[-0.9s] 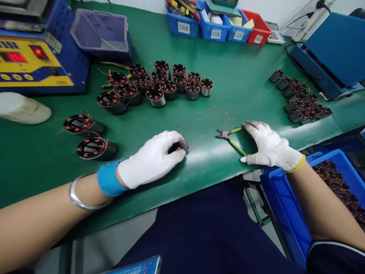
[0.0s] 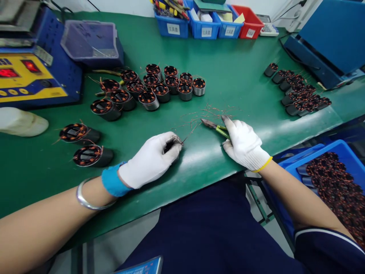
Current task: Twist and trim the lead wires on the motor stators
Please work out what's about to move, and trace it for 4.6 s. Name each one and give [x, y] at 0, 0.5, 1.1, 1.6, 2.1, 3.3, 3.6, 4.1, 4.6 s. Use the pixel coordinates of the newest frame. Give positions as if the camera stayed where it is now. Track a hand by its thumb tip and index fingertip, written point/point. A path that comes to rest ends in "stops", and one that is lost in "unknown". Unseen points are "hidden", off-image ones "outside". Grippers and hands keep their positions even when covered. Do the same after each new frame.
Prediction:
copper-wound motor stator: [172, 146] [174, 144] [173, 144] [173, 153] [192, 154] [197, 150] [196, 150] [200, 149] [192, 155]
green-handled cutting pliers: [218, 129] [227, 130] [200, 156] [223, 142] [230, 140] stops
left hand: [182, 147]/[179, 150] [183, 145]/[183, 146] [184, 144]/[187, 144] [182, 163]/[176, 147] [193, 162]/[186, 150] [185, 154]/[187, 148] [184, 154]/[183, 153] [183, 151]/[177, 155] [180, 140]/[166, 155]
right hand: [226, 140]/[225, 118] [227, 150]/[221, 122] [205, 173]/[193, 151] [226, 151]/[225, 132] [189, 159]/[189, 137] [193, 157]/[199, 135] [194, 157]/[198, 136] [198, 151]/[203, 136] [189, 161]/[197, 142]

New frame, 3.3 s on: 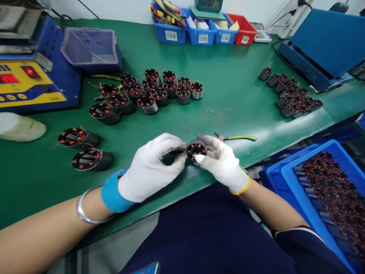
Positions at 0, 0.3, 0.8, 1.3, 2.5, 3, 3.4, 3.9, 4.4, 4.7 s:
copper-wound motor stator: [196, 151] [196, 152] [201, 151] [192, 157] [190, 164] [191, 164] [187, 169] [187, 167] [184, 166] [184, 166]
left hand: [184, 156]/[186, 150] [183, 155]/[182, 154] [182, 152]/[177, 157] [179, 142]/[165, 157] [166, 129]/[166, 134] unknown
right hand: [192, 159]/[197, 137] [193, 158]/[197, 138] [197, 152]/[201, 138] [189, 162]/[196, 144] [182, 179]/[192, 160] [182, 179]/[191, 160] [178, 184]/[186, 163] [178, 182]/[188, 163] [233, 168]/[238, 134] [240, 153]/[235, 137]

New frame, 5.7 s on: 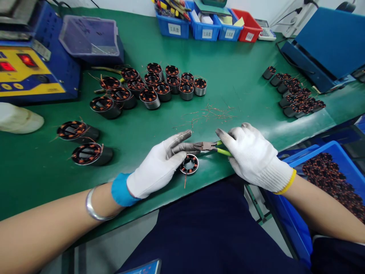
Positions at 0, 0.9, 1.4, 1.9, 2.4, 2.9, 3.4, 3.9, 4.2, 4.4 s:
copper-wound motor stator: [189, 164] [188, 164] [188, 164] [189, 165] [287, 118] [291, 112] stops
copper-wound motor stator: [91, 155] [91, 155] [91, 155] [91, 155] [130, 151] [156, 149] [175, 147] stops
green-handled cutting pliers: [216, 147] [205, 144] [209, 139] [230, 135] stops
left hand: [193, 151]/[190, 132] [191, 152]/[189, 132] [190, 152]/[188, 130] [176, 134]/[166, 110] unknown
right hand: [232, 152]/[218, 131] [222, 146]/[205, 128] [220, 143]/[214, 131] [191, 178]/[187, 164] [280, 121]/[282, 118] [239, 142]/[242, 119] [208, 162]/[211, 148] [191, 142]/[193, 144] [181, 138]/[184, 133] [189, 135]/[191, 138]

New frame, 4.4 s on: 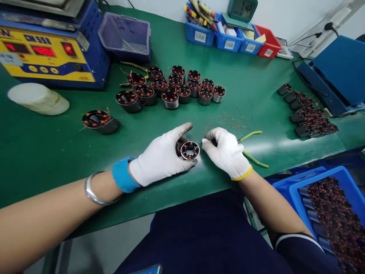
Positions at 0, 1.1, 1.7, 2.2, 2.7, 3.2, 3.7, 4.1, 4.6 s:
copper-wound motor stator: [188, 150] [187, 152] [191, 153] [190, 158] [190, 161] [194, 167] [194, 166] [192, 165] [196, 168]
left hand: [195, 158]/[190, 124] [194, 160]/[181, 110] [195, 160]/[192, 116] [198, 167]/[198, 149] [198, 167]/[203, 151] [197, 166]/[202, 165] [199, 166]/[201, 167] [195, 179]/[204, 157] [206, 176]/[208, 162]
right hand: [203, 140]/[203, 143] [199, 144]/[196, 145] [215, 153]/[214, 157] [213, 165]/[212, 158] [203, 162]/[201, 159] [224, 171]/[219, 168] [202, 171]/[207, 173] [202, 166]/[204, 171] [210, 171]/[209, 175]

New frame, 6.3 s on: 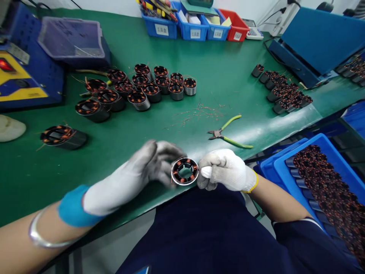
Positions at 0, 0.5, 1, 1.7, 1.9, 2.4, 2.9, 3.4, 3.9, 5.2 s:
copper-wound motor stator: [184, 172] [184, 179] [181, 183] [175, 168] [174, 168] [159, 145] [158, 141] [157, 141] [158, 141] [184, 153]
green-handled cutting pliers: [223, 135] [223, 135] [223, 135] [223, 135] [223, 135] [224, 134] [226, 132] [191, 150] [187, 149] [213, 137]
right hand: [199, 172]/[201, 181] [199, 175]/[200, 181] [194, 175]/[199, 183] [194, 171]/[191, 158] [201, 161]/[201, 161] [241, 152]/[232, 116] [234, 136]/[238, 128] [199, 168]/[186, 158] [190, 168]/[182, 158] [182, 162]/[183, 137]

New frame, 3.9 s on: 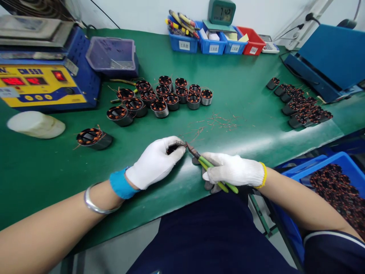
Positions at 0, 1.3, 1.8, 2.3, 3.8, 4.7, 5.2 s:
copper-wound motor stator: [175, 148] [198, 163] [201, 163] [193, 170] [184, 162] [183, 168] [184, 172]
green-handled cutting pliers: [202, 159] [229, 150] stops
left hand: [187, 148]/[188, 149] [195, 167]/[180, 176] [172, 142]/[165, 157] unknown
right hand: [203, 178]/[195, 166] [197, 172]/[197, 146] [200, 164]/[202, 148] [190, 181]/[194, 156] [192, 135]/[192, 137] [182, 181]/[183, 160] [191, 187]/[192, 148]

